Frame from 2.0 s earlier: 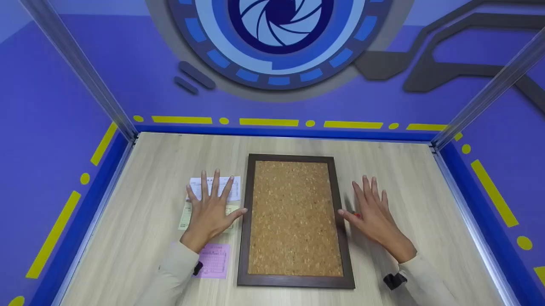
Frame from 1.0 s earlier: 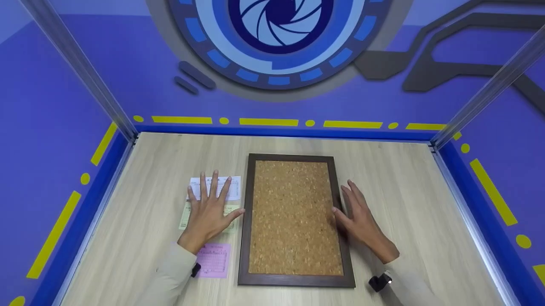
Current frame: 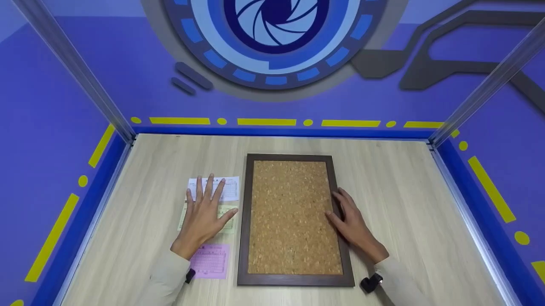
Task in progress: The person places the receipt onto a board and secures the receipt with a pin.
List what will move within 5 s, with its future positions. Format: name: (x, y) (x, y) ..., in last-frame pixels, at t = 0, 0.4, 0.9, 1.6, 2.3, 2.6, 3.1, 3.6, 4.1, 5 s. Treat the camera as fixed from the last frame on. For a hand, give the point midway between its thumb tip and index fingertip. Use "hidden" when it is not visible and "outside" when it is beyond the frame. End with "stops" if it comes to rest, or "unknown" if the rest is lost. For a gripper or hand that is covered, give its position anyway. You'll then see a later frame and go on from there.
left hand: (234, 198) (232, 199) (232, 200) (222, 194) (209, 191) (205, 189) (198, 188) (196, 188) (191, 185) (193, 184)

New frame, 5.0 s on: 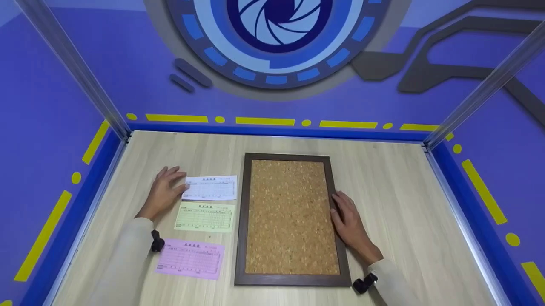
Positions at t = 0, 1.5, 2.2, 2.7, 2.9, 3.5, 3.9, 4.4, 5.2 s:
white paper receipt: (209, 188) (209, 185) (205, 182) (206, 182) (206, 179) (209, 175) (210, 173) (214, 172) (218, 176)

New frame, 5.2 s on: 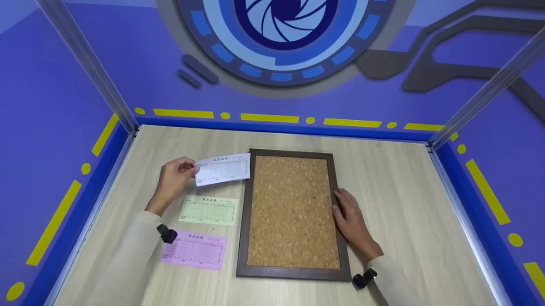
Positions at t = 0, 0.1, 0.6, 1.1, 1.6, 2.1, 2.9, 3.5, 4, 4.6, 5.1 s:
white paper receipt: (222, 169) (223, 169) (230, 168) (236, 168) (241, 170) (247, 172) (263, 175) (270, 179) (277, 182) (283, 182) (289, 182)
left hand: (202, 171) (202, 171) (208, 169) (213, 170) (219, 171) (225, 172) (240, 175) (247, 178) (254, 181) (261, 180) (267, 180)
right hand: (337, 201) (337, 201) (335, 201) (332, 195) (317, 191) (307, 189) (301, 189) (301, 191) (306, 194) (311, 195) (316, 194)

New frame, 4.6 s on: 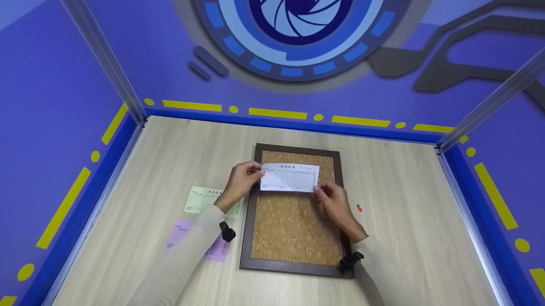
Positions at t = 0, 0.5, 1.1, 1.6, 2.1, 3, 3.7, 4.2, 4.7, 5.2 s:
white paper receipt: (290, 178) (295, 178) stops
left hand: (267, 174) (273, 175) (277, 171) (280, 171) (280, 170) (280, 167) stops
right hand: (317, 192) (322, 191) (326, 190) (328, 191) (327, 190) (328, 190) (327, 191) (326, 190) (334, 190) (350, 197)

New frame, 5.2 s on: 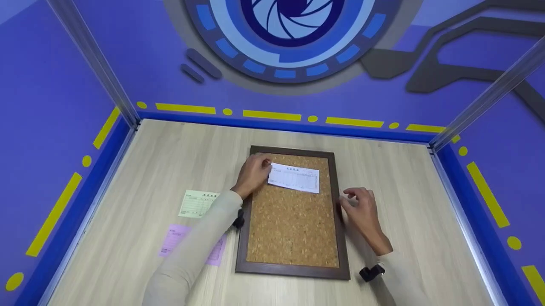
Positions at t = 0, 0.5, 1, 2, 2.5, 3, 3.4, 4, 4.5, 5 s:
right hand: (344, 198) (348, 200) (353, 202) (362, 205) (358, 210) stops

